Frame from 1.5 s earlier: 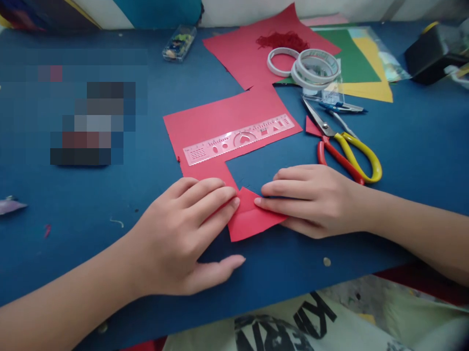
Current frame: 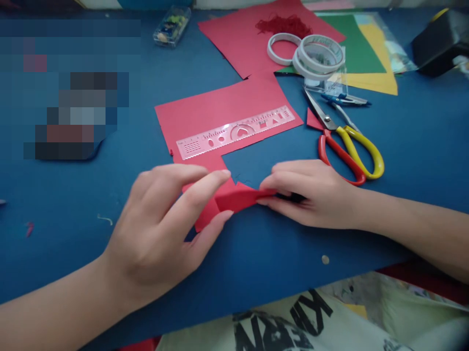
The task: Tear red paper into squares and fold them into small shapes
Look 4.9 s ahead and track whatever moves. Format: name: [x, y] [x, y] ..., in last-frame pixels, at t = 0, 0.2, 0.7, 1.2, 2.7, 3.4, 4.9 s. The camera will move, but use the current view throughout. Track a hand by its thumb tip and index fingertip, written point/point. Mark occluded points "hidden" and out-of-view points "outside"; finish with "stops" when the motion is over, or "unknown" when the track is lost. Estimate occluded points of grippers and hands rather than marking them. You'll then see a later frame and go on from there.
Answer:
small folded red paper: [240, 198] [248, 208] [245, 200] [243, 198] [242, 197] [244, 200] [240, 196]
left hand: [215, 206]/[223, 177] [220, 229]/[234, 225] [227, 220]/[236, 217] [222, 232]/[237, 218] [239, 266]/[248, 237] [220, 271]/[234, 249] [223, 209]/[220, 220]
right hand: [266, 200]/[262, 198] [273, 212]/[268, 209] [265, 213]/[268, 211] [260, 202]/[267, 206] [262, 206]/[266, 201] [265, 257]/[288, 239] [256, 196]/[266, 204]

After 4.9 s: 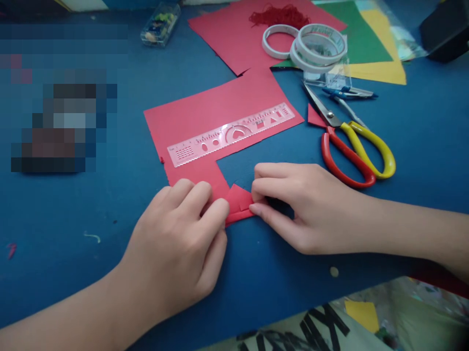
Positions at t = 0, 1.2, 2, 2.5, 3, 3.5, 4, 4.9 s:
left hand: [219, 220]/[217, 232] [231, 255]/[241, 241] [222, 265]/[242, 245] [203, 256]/[226, 243] [219, 235]/[232, 228] [227, 229]/[234, 226] [226, 215]/[227, 223] [223, 214]/[232, 219]
right hand: [255, 205]/[266, 212] [255, 204]/[266, 208] [254, 244]/[255, 227] [262, 233]/[274, 232] [271, 226]/[256, 223] [257, 222]/[252, 218] [254, 213]/[261, 216] [254, 211]/[259, 214]

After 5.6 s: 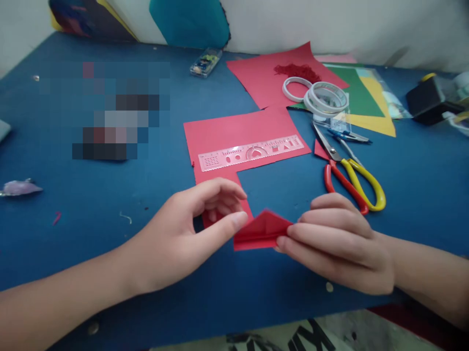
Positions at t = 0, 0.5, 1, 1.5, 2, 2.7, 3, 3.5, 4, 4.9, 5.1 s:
small folded red paper: [262, 231] [254, 225] [251, 226] [256, 236] [260, 212] [259, 215] [258, 211] [254, 222] [252, 231] stops
left hand: [242, 217]/[251, 207] [251, 224]/[258, 244] [250, 225]/[250, 248] [254, 234]/[266, 253] [241, 247]/[278, 216] [248, 228]/[260, 236] [245, 221]/[266, 220] [248, 231]/[260, 231] [228, 243]/[250, 224] [245, 269]/[262, 237] [239, 265]/[261, 242]
right hand: [287, 243]/[281, 250] [280, 239]/[269, 234] [273, 226]/[266, 223] [278, 229]/[271, 228] [283, 212]/[273, 213] [279, 216]/[270, 217] [273, 214]/[271, 198] [272, 221]/[267, 225] [280, 231]/[258, 224] [266, 224]/[263, 228] [267, 223]/[264, 227]

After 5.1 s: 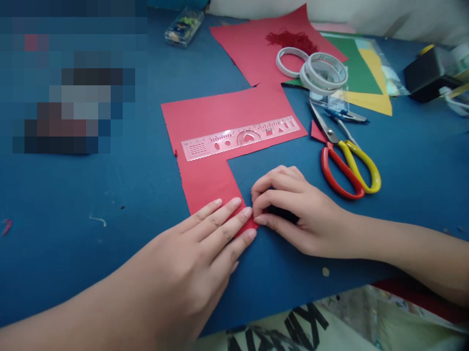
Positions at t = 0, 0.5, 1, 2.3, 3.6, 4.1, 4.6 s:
small folded red paper: [248, 222] [251, 220] [249, 226] [232, 214] [240, 225] [242, 221] [244, 212]
left hand: [233, 263]/[257, 236] [247, 260]/[259, 230] [216, 244]/[252, 233] [202, 224]/[241, 214] [221, 227]/[224, 237] [221, 221]/[229, 222] [217, 220]/[226, 216]
right hand: [262, 215]/[259, 220] [259, 212]/[257, 213] [274, 239]/[269, 234] [268, 225]/[252, 221] [281, 232]/[257, 224] [271, 217]/[258, 213] [272, 213]/[266, 215]

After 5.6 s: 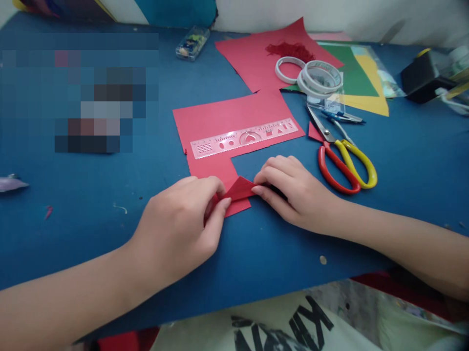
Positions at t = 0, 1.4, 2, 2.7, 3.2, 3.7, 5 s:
small folded red paper: [237, 191] [246, 209] [247, 208] [257, 209] [254, 218] [252, 214] [253, 205]
left hand: [222, 200]/[220, 204] [227, 217]/[235, 206] [223, 206]/[236, 199] [225, 204]/[235, 202] [224, 213]/[249, 207] [222, 250]/[247, 226] [229, 200]/[245, 195]
right hand: [256, 188]/[258, 190] [271, 210]/[269, 212] [277, 211]/[266, 206] [278, 207]/[273, 205] [289, 225]/[271, 215] [281, 223]/[266, 214] [280, 211]/[269, 207]

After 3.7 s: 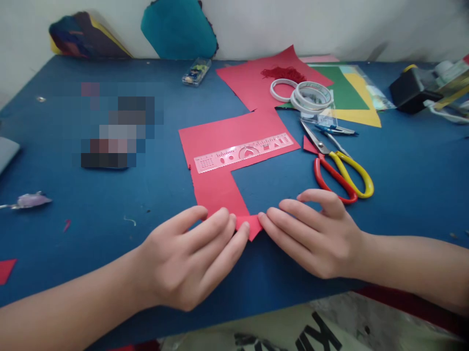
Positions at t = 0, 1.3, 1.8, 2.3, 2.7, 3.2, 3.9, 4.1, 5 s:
small folded red paper: [251, 225] [251, 216] [245, 222] [236, 231] [240, 208] [240, 207] [240, 209] [242, 207] [242, 204]
left hand: [222, 259]/[246, 237] [229, 212]/[243, 207] [254, 230]/[241, 262] [234, 219]/[223, 227] [231, 227]/[231, 218] [225, 225]/[227, 214] [223, 235]/[233, 221] [221, 226]/[231, 217] [223, 208]/[219, 218]
right hand: [278, 233]/[264, 225] [275, 222]/[266, 218] [260, 269]/[248, 258] [272, 242]/[252, 228] [277, 224]/[257, 216] [261, 216]/[255, 205] [264, 218]/[262, 216] [264, 216]/[262, 214] [263, 203]/[265, 209]

